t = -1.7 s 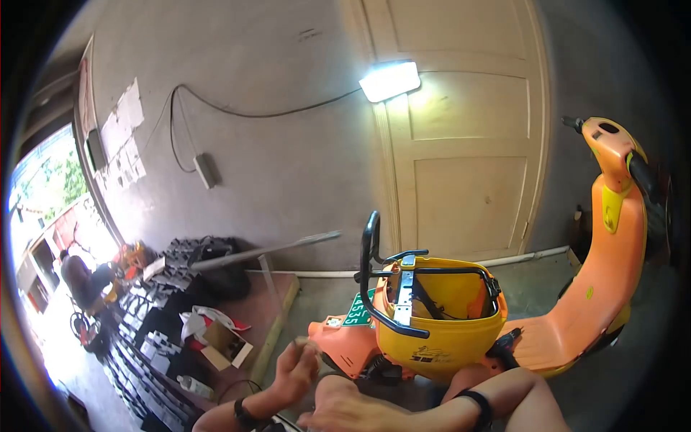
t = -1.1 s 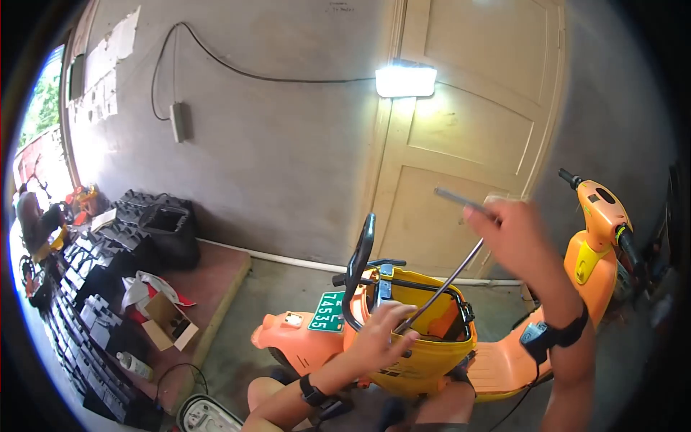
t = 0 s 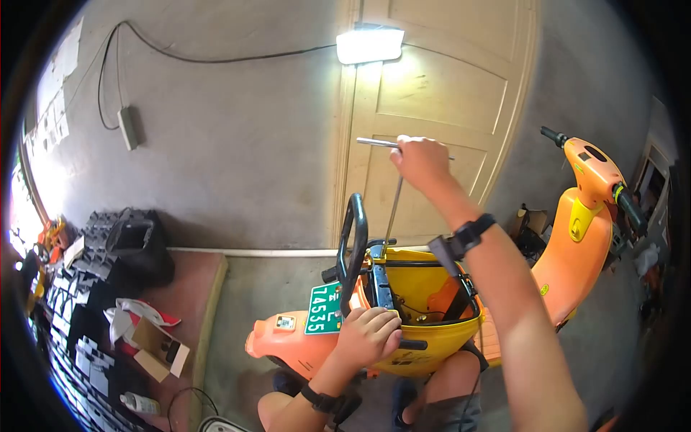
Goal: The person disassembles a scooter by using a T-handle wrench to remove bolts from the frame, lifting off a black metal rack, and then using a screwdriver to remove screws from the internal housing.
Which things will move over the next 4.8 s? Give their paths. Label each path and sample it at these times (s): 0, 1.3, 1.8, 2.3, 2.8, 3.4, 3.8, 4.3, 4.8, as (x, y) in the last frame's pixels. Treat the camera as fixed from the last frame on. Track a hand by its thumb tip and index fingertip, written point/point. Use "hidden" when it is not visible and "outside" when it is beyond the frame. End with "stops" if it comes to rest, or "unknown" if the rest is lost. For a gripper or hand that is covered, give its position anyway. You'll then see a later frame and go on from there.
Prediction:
steel T-handle wrench: (395, 203) (396, 194) (386, 192) (394, 196) (395, 190) (402, 196) (403, 204) (406, 165) (406, 218)
left hand: (398, 329)/(398, 320) (400, 328)/(399, 323) (379, 158)/(386, 144) (395, 158)/(377, 156) (386, 153)/(374, 157) (395, 158)/(381, 163) (394, 164)/(385, 171) (395, 175)/(379, 168) (352, 248)/(337, 224)
right hand: (397, 155)/(405, 156) (389, 154)/(398, 156) (401, 169)/(394, 159) (398, 149)/(409, 154) (404, 135)/(407, 148) (402, 135)/(405, 148) (394, 136)/(399, 149) (390, 189)/(405, 148) (410, 155)/(417, 163)

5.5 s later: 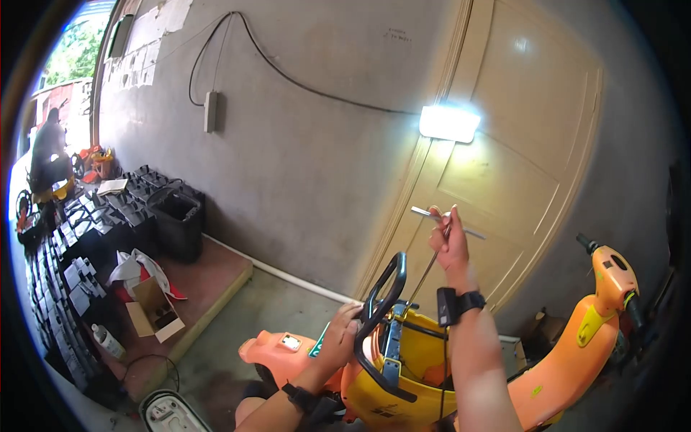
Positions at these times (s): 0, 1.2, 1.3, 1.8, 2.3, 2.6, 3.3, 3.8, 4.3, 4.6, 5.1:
right hand: (455, 208)/(448, 224) (428, 248)/(432, 247) (430, 251)/(433, 250) (442, 256)/(437, 256) (443, 261)/(429, 264) (432, 263)/(425, 264) (453, 265)/(436, 267) (441, 262)/(430, 264) (436, 263)/(429, 265) (438, 262)/(422, 267) (425, 267)/(417, 269)

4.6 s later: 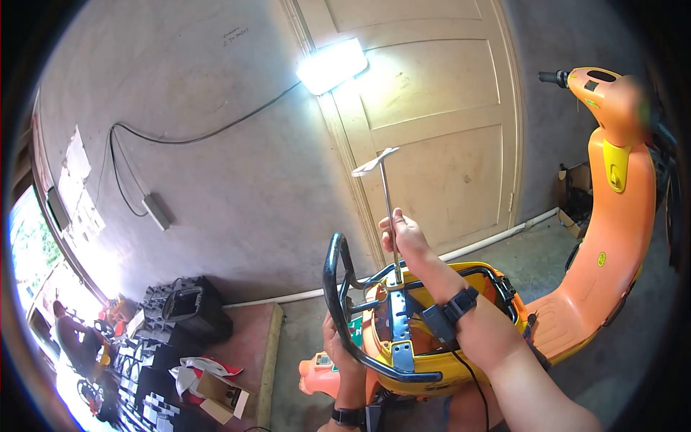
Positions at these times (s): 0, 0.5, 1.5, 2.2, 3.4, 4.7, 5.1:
steel T-handle wrench: (389, 208) (379, 211) (394, 218) (383, 247) (374, 242) (333, 256) (333, 250)
left hand: (342, 328)/(346, 314) (341, 327)/(345, 312) (339, 329)/(340, 309) (339, 329)/(340, 308) (340, 331)/(342, 311) (382, 318)/(371, 318) (366, 321)/(362, 326)
right hand: (392, 212)/(380, 227) (384, 224)/(378, 231) (379, 247)/(398, 244) (393, 281)/(397, 266) (393, 268)/(396, 262) (371, 307)/(374, 287) (366, 312)/(374, 287)

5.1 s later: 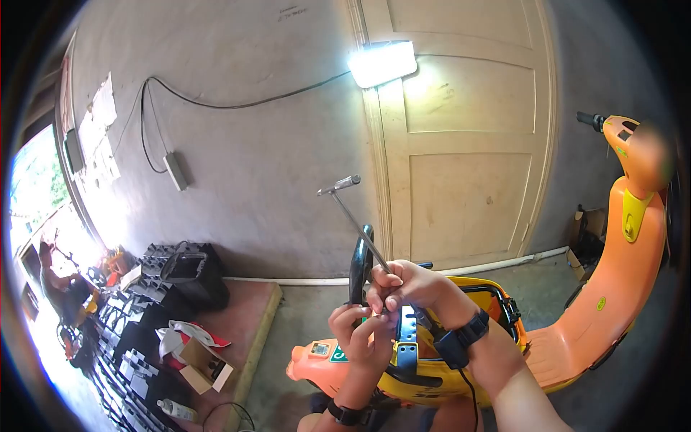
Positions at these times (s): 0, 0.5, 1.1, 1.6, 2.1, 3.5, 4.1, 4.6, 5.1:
steel T-handle wrench: (367, 240) (366, 236) (402, 214) (432, 220) (425, 216) (398, 214) (404, 221) (421, 211) (415, 211)
left hand: (383, 316)/(381, 319) (382, 315)/(378, 319) (326, 319)/(327, 311) (338, 331)/(347, 329) (342, 330)/(350, 330) stops
right hand: (389, 306)/(399, 283) (386, 303)/(398, 283) (388, 251)/(407, 256) (408, 230)/(414, 245) (401, 232)/(409, 243) (391, 239)/(395, 249) (405, 233)/(399, 242) (417, 231)/(411, 235) (412, 230)/(404, 238)

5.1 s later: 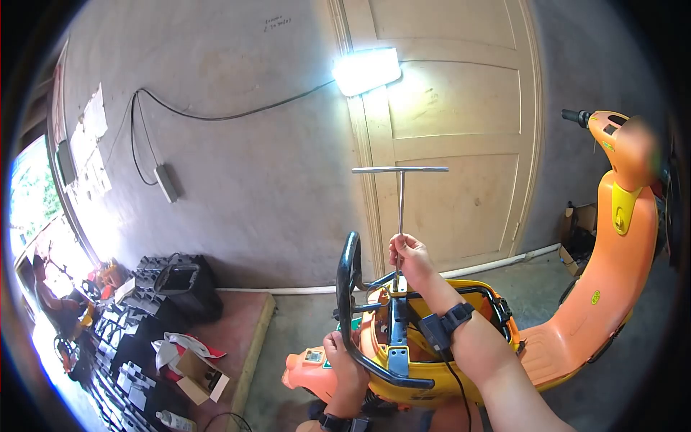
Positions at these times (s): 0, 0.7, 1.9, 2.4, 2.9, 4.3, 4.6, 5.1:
steel T-handle wrench: (401, 216) (401, 219) (410, 219) (410, 215) (400, 218) (415, 207) stops
left hand: (335, 332)/(340, 332) (333, 331)/(339, 331) (331, 312)/(339, 313) (334, 316)/(341, 316) (335, 317)/(342, 316) (340, 320)/(348, 321) (344, 316)/(353, 318) (346, 316)/(354, 317)
right hand: (398, 235)/(390, 243) (402, 233)/(391, 239) (411, 226)/(401, 235) (406, 229)/(405, 230) (404, 229)/(396, 236) (415, 226)/(406, 228) (412, 227)/(405, 232) (406, 231)/(405, 230)

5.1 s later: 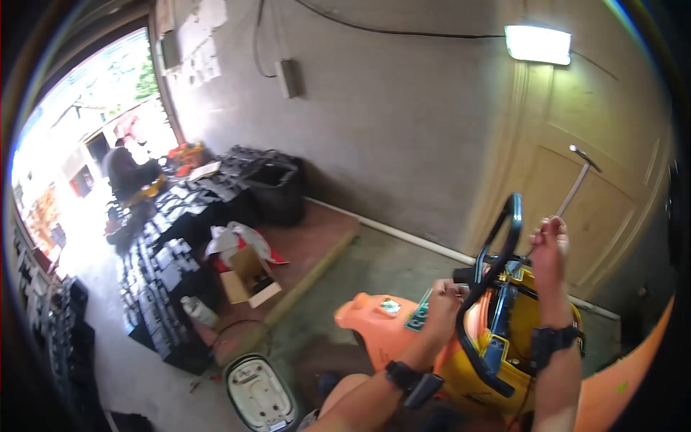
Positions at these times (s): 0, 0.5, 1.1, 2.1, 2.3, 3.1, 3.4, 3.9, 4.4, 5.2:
steel T-handle wrench: (569, 199) (555, 203) (553, 201) (544, 198) (550, 196) (546, 198) (553, 203) (553, 203) (548, 199) (555, 202)
right hand: (552, 219)/(549, 217) (550, 216)/(535, 217) (549, 216)/(537, 221) (545, 217)/(531, 219) (542, 218)/(538, 220) (543, 217)/(533, 222) (552, 217)/(537, 217) (551, 218)/(533, 217) (544, 217)/(535, 220) (551, 216)/(539, 222)

